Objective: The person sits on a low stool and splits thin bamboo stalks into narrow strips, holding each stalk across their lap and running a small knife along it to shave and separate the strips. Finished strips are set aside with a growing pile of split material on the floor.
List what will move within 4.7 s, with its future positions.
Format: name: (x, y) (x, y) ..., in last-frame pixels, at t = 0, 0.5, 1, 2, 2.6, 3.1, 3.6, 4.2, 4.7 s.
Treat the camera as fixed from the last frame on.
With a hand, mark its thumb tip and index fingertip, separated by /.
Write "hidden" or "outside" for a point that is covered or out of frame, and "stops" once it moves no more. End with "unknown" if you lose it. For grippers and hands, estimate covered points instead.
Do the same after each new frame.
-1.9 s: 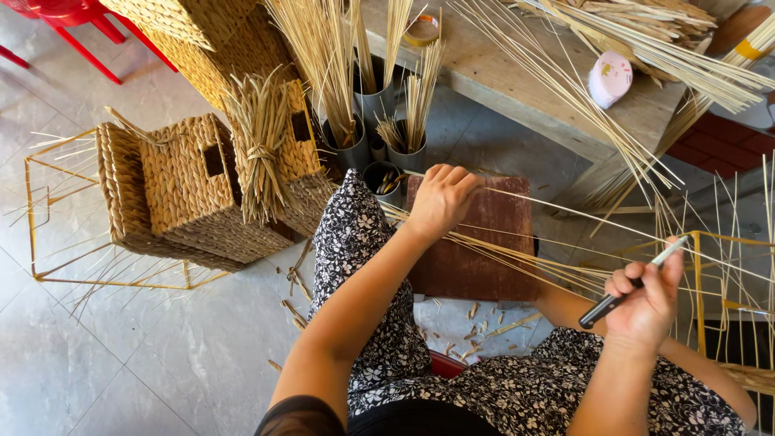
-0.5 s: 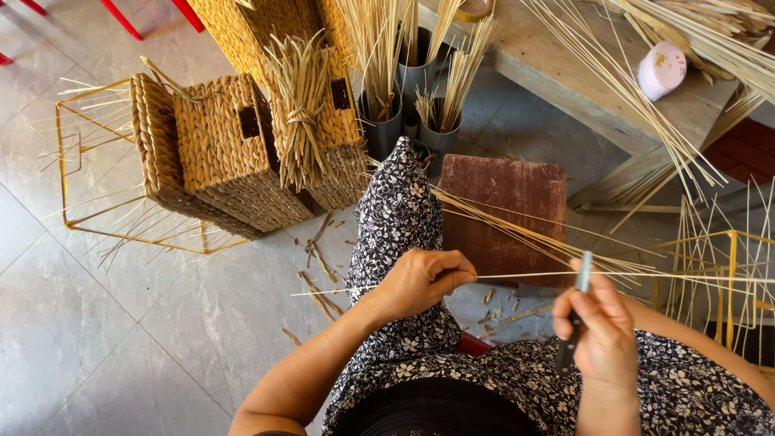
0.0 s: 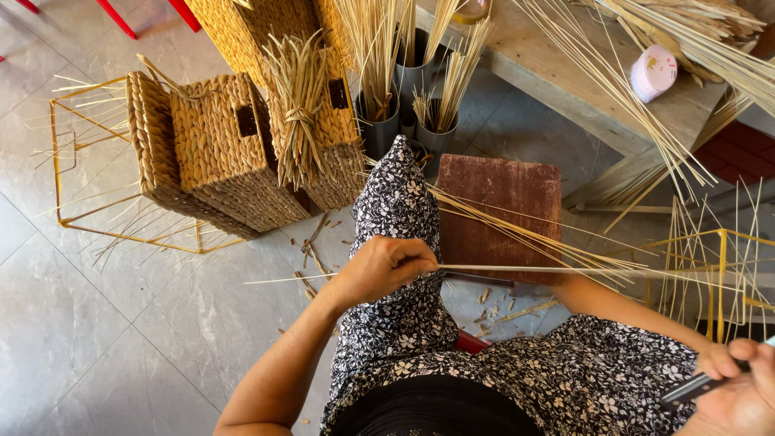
small knife with black handle: (724, 374) (527, 337) (565, 340) (718, 371) (527, 346) (578, 340) (661, 357) (533, 347) (579, 340)
thin bamboo strip: (484, 268) (529, 292) (541, 299) (509, 281) (546, 308) (534, 305) (481, 296) (549, 302) (543, 304)
left hand: (435, 265)/(433, 266) (506, 298)/(504, 291) (487, 304)/(486, 302) (440, 288)/(440, 287) (500, 315)/(497, 310) (476, 309)/(474, 306) (442, 296)/(440, 295) (494, 309)/(492, 305) (478, 307)/(475, 305)
right hand: (753, 347)/(759, 325) (526, 322)/(518, 285) (570, 319)/(562, 289) (740, 358)/(753, 339) (523, 327)/(510, 300) (586, 322)/(577, 294) (682, 338)/(683, 318) (531, 333)/(525, 301) (585, 320)/(577, 293)

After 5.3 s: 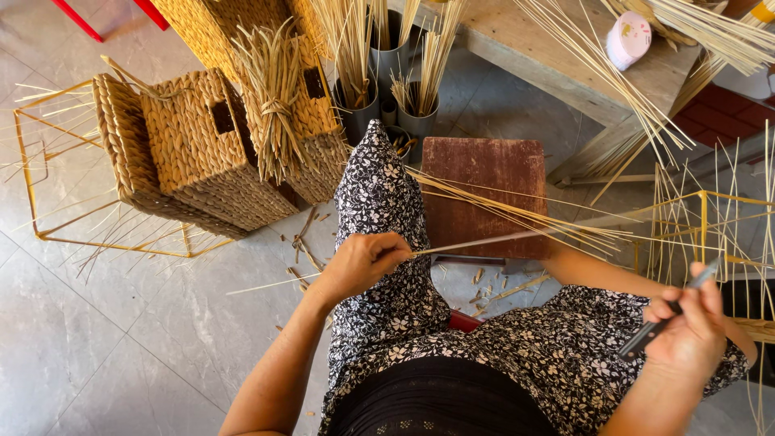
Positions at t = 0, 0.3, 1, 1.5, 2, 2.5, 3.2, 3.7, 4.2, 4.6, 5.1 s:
small knife with black handle: (670, 311) (594, 306) (546, 294) (629, 300) (585, 304) (536, 295) (657, 303) (525, 304) (548, 291) (616, 292) (683, 306)
thin bamboo strip: (454, 247) (512, 230) (515, 260) (469, 259) (500, 225) (527, 261) (462, 253) (533, 246) (521, 256) (480, 256) (463, 230)
left hand: (406, 254)/(407, 255) (443, 253)/(443, 254) (459, 268)/(455, 266) (425, 259)/(423, 259) (440, 248)/(441, 249) (469, 269)/(468, 268) (412, 253)/(412, 254) (472, 259)/(471, 259) (464, 265)/(461, 266) (434, 256)/(432, 259) (418, 245)/(416, 248)
right hand: (688, 292)/(697, 274) (602, 281)/(600, 251) (550, 273)/(541, 249) (645, 281)/(646, 258) (591, 277)/(586, 248) (536, 275)/(524, 253) (677, 288)/(681, 270) (522, 287)/(511, 256) (550, 271)/(540, 245) (630, 273)/(629, 248) (703, 286)/(709, 269)

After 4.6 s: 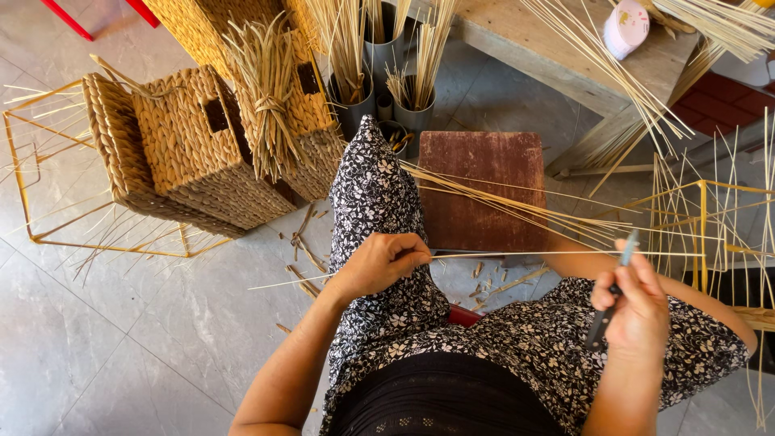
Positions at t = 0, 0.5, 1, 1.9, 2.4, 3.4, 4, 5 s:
small knife with black handle: (613, 289) (680, 303) (510, 301) (641, 298) (626, 300) (592, 295) (638, 291) (645, 297)
thin bamboo strip: (475, 254) (457, 229) (530, 261) (469, 259) (487, 235) (497, 263) (491, 225) (450, 252)
left hand: (427, 256)/(426, 259) (411, 245)/(409, 247) (477, 270)/(475, 271) (426, 260)/(422, 264) (436, 250)/(436, 252) (448, 267)/(447, 265) (418, 248)/(418, 251) (404, 253)/(401, 256)
right hand: (626, 270)/(625, 244) (701, 283)/(707, 265) (504, 285)/(492, 258) (657, 278)/(658, 258) (637, 274)/(636, 250) (603, 270)/(591, 247) (647, 271)/(649, 244) (664, 276)/(667, 248)

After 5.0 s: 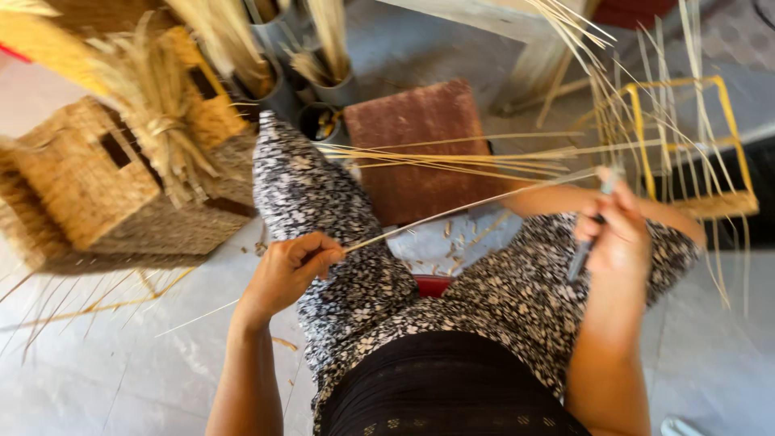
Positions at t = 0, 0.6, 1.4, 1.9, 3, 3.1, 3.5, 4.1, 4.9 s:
small knife with black handle: (595, 225) (515, 245) (465, 234) (443, 246) (528, 223) (474, 241) (499, 218) (544, 220) (490, 231)
thin bamboo strip: (387, 235) outside (452, 199) (466, 197) (438, 172) (439, 199) (439, 203) (414, 184) (441, 218)
left hand: (335, 252)/(335, 255) outside (420, 242)/(423, 231) (411, 231)/(411, 222) (371, 221)/(375, 214) (397, 226)/(399, 221) (384, 232)/(383, 230) (370, 224)/(374, 221) (384, 247)/(392, 248)
right hand: (608, 200)/(606, 169) (515, 224)/(496, 203) (460, 217)/(444, 194) (436, 233)/(420, 212) (526, 199)/(518, 167) (469, 227)/(457, 195) (499, 196)/(483, 173) (548, 194)/(539, 159) (488, 215)/(471, 193)

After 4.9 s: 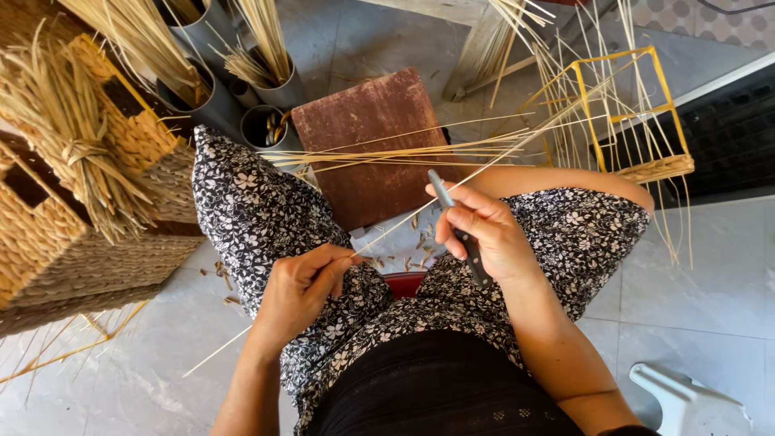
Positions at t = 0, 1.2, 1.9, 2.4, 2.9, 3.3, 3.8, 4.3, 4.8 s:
small knife with black handle: (458, 226) (506, 226) (463, 238) (556, 205) (423, 264) (431, 253) (528, 213) (486, 233) (427, 250)
thin bamboo strip: (406, 219) (373, 201) (417, 226) (359, 261) (425, 200) (422, 218) (358, 254) (386, 214) (444, 205)
left hand: (349, 259)/(358, 258) (316, 264)/(327, 260) (354, 266)/(364, 266) (310, 286)/(319, 286) (365, 250)/(376, 248) (367, 255)/(377, 257) (317, 278)/(328, 276) (344, 259)/(356, 256) (372, 254)/(380, 251)
right hand: (453, 210)/(434, 188) (506, 213)/(497, 170) (458, 222)/(439, 200) (565, 187)/(560, 154) (416, 256)/(397, 221) (424, 242)/(404, 223) (532, 197)/(523, 167) (483, 217)/(478, 173) (420, 242)/(402, 221)

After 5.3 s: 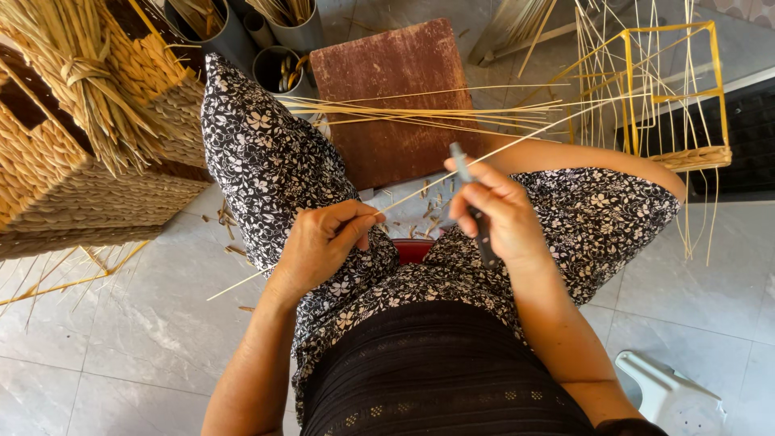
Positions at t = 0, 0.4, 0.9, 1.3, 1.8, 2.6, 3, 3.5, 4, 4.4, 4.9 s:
small knife with black handle: (472, 203) (592, 174) (417, 222) (449, 217) (478, 208) (558, 188) (589, 185) (559, 207) (508, 178) (525, 98) outside
thin bamboo strip: (436, 183) (385, 196) (484, 168) (474, 170) (439, 186) (372, 208) (366, 209) (269, 123) (351, 107) (406, 90) hidden
left hand: (369, 217)/(378, 219) (328, 220)/(338, 218) (395, 213)/(400, 211) (381, 217)/(390, 217) (368, 221)/(378, 221) (300, 235)/(311, 228) (272, 242)/(284, 231) (205, 232)/(216, 225) (278, 167)/(288, 155) (391, 85)/(394, 77) outside
right hand: (470, 187)/(452, 165) (608, 148)/(612, 116) (417, 221)/(399, 195) (445, 204)/(427, 186) (473, 190)/(455, 167) (563, 168)/(556, 137) (600, 164)/(596, 132) (554, 179)/(544, 155) (494, 177)/(489, 166) (501, 96)/(508, 79) outside

